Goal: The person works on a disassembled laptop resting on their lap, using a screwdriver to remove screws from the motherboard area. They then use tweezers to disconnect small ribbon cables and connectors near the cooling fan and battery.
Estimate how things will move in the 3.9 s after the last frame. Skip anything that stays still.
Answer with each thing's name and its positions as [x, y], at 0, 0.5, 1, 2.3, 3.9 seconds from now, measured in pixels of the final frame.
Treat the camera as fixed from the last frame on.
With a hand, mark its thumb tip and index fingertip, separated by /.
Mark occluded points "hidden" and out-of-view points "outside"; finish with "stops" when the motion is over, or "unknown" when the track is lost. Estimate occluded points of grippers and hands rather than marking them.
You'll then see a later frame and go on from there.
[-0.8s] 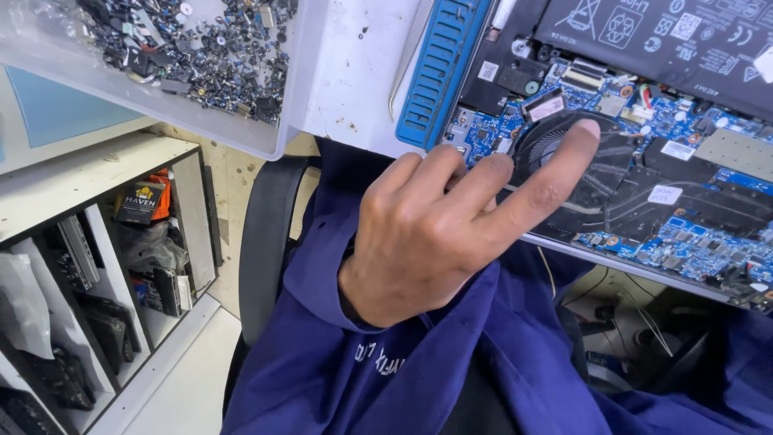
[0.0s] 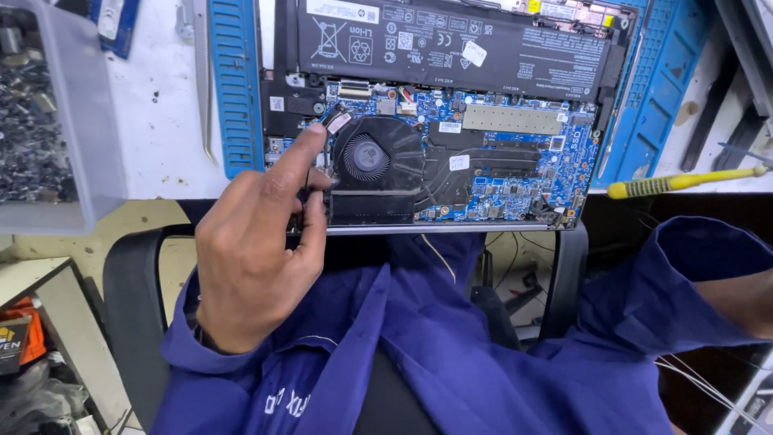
red-handled long screwdriver: hidden [619, 265] [634, 300] [701, 184] hidden
yellow precision screwdriver: [713, 176] [533, 255] [485, 283] [410, 309] [165, 103]
left hand: [303, 183]/[315, 133] [501, 326]/[512, 254] [480, 300]/[488, 271] [415, 324]/[431, 297] [333, 187]/[293, 142]
right hand: [759, 300]/[735, 291] [704, 300]/[638, 275] [531, 317]/[529, 267] [635, 276]/[690, 214] [541, 249]/[548, 189]

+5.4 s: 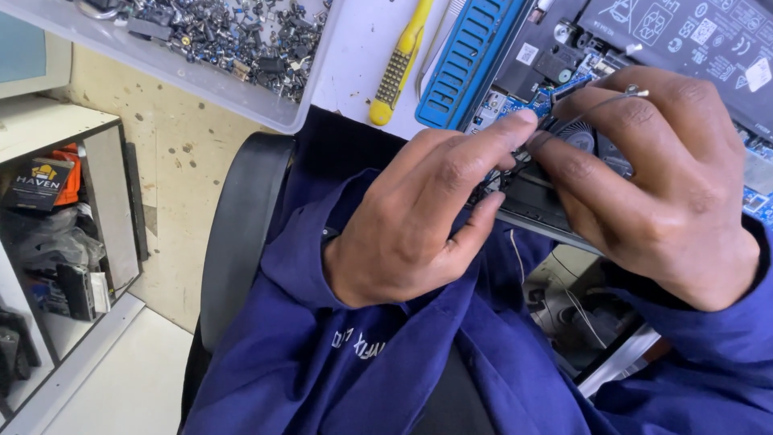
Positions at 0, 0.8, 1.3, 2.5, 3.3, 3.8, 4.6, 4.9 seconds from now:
thin black antenna wire: [556, 118] [589, 153] [536, 149] [550, 135] [544, 152] [546, 139] stops
left hand: [491, 172]/[521, 132] [463, 178]/[505, 143] [478, 186]/[494, 172] [502, 196]/[495, 198] [492, 189]/[495, 193] [493, 196]/[495, 197] [494, 197]/[508, 190] [493, 193]/[511, 191]
right hand: [557, 154]/[548, 139] [577, 167]/[583, 171] [556, 180]/[539, 151] [557, 143]/[562, 179] [540, 175]/[547, 169] [523, 152]/[544, 154] [573, 169]/[539, 162] [574, 165]/[537, 157]

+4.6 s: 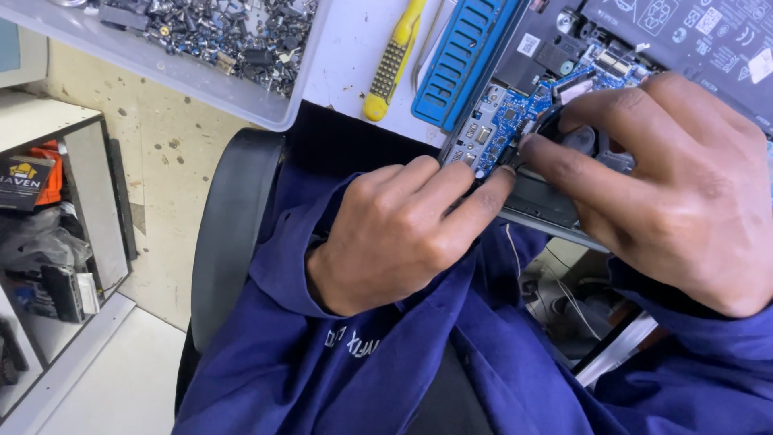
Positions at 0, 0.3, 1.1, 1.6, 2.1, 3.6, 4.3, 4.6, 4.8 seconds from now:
thin black antenna wire: [539, 118] [537, 117] [534, 115] [545, 120] [542, 116] [517, 120] hidden hidden hidden
left hand: [485, 180]/[499, 173] [484, 177]/[502, 174] [477, 175]/[488, 177] [476, 177]/[504, 173] [476, 177]/[499, 171] [484, 196]/[488, 182] [487, 189]/[538, 158] [486, 182]/[547, 160] [489, 176]/[535, 148]
right hand: [566, 150]/[531, 144] [568, 145]/[529, 138] [536, 128]/[527, 139] [542, 142]/[535, 145] [540, 137]/[532, 144] [608, 94]/[559, 102] [609, 309]/[616, 265] [597, 350]/[604, 313] [537, 315]/[534, 296]

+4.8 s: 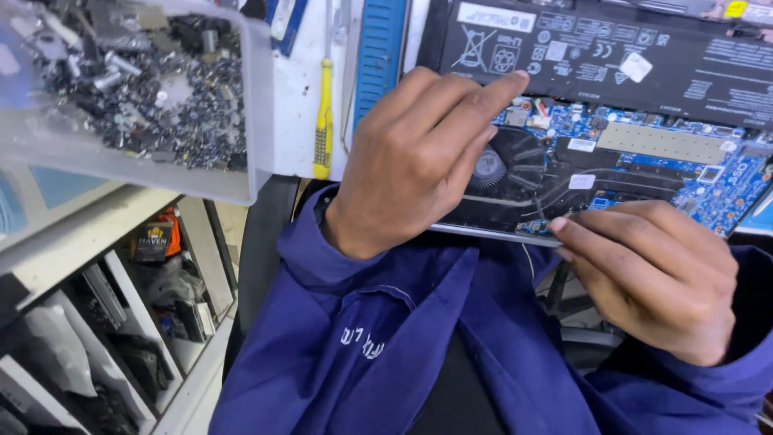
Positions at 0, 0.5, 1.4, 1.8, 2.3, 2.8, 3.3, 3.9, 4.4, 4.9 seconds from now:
left hand: [493, 121]/[516, 77] [479, 95]/[501, 44] [502, 89]/[522, 59] [498, 119]/[498, 115] [506, 126]/[500, 129] [491, 126]/[506, 128] [496, 132]/[504, 126] [494, 118]/[507, 122] [506, 133]/[504, 128] [508, 133]/[493, 137]
right hand: [564, 246]/[559, 227] [569, 243]/[541, 232] [583, 236]/[566, 209] [574, 196]/[566, 179] [550, 180]/[540, 169] [545, 191]/[533, 179] [537, 182]/[527, 174] [533, 167]/[523, 158] [533, 162]/[527, 156] [524, 154]/[515, 150]

